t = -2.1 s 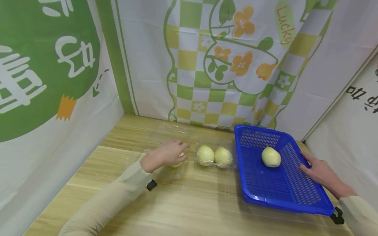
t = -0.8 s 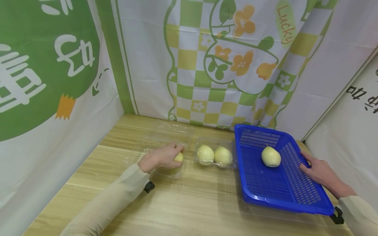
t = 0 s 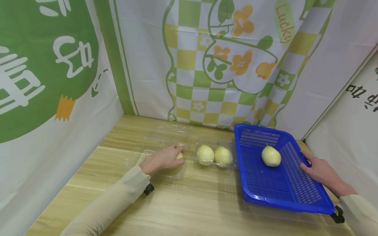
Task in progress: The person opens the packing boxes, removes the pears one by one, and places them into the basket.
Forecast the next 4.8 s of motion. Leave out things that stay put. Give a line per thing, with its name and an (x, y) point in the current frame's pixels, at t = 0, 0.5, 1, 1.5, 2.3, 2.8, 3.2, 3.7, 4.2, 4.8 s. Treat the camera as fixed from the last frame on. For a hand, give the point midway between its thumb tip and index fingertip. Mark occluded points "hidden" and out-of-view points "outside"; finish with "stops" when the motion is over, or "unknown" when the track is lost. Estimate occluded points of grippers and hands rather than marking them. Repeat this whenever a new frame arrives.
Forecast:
pale yellow pear: (175, 159) (174, 157) (179, 149) (192, 149) (212, 149) (226, 152) (240, 157) (257, 157) (273, 153) (281, 152)
left hand: (179, 155) (178, 152) (182, 146) (195, 142) (215, 143) (228, 146) (242, 151) (260, 150) (276, 147) (284, 147)

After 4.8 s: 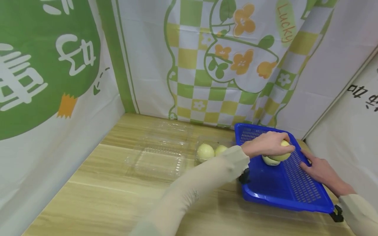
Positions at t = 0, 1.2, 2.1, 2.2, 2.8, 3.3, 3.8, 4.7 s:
pale yellow pear: (281, 151) (281, 166) (277, 170) (276, 170) stops
left hand: (284, 146) (285, 166) (280, 167) (279, 168) (282, 164) (286, 155) (278, 147) (240, 134)

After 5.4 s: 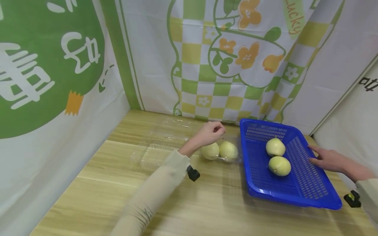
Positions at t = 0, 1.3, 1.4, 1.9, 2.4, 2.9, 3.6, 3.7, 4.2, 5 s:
clear plastic clamshell box: (221, 149) (221, 149) (221, 149) (221, 149) (221, 149) (221, 149) (217, 148) (217, 148) (216, 147) (211, 150)
left hand: (219, 131) (204, 139) (204, 140) (205, 150) (210, 171) (216, 168) (215, 162) (216, 162) (215, 160) (210, 163)
right hand: (300, 152) (268, 140) (264, 141) (242, 144) (227, 144) (215, 150) (216, 154) (216, 154) (217, 154) (212, 162)

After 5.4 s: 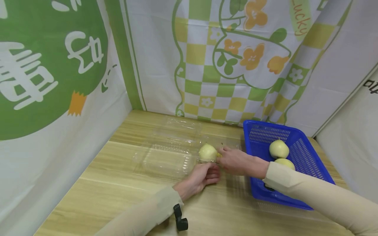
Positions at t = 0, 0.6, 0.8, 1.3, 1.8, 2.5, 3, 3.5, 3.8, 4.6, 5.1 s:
left hand: (211, 165) (210, 165) (210, 167) (210, 168) (210, 164) (210, 166) (209, 169) (210, 170) (211, 171) (211, 173) (210, 174)
right hand: (217, 164) (219, 165) (219, 166) (216, 166) (212, 166) (212, 162) (218, 145) (221, 133) (221, 129) (225, 118) (225, 119)

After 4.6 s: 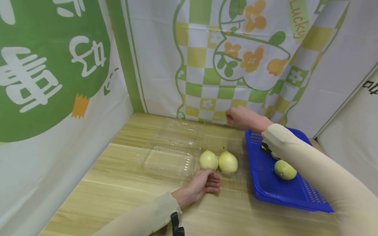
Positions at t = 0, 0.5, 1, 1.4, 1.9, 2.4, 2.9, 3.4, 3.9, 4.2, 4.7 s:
left hand: (212, 173) (211, 175) (212, 177) (217, 182) (216, 172) (209, 158) (209, 149) (211, 145) (212, 144) (213, 148) (215, 155)
right hand: (225, 120) (226, 120) (226, 120) (223, 126) (227, 130) (239, 125) (261, 124) (283, 126) (295, 136) (303, 142) (308, 151)

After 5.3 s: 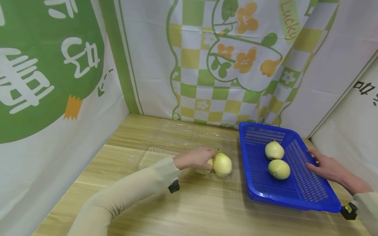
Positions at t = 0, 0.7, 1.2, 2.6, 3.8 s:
pale yellow pear: (204, 165) (205, 164) (205, 164) (216, 157) (253, 158)
left hand: (208, 163) (210, 167) (208, 167) (216, 156) (255, 155)

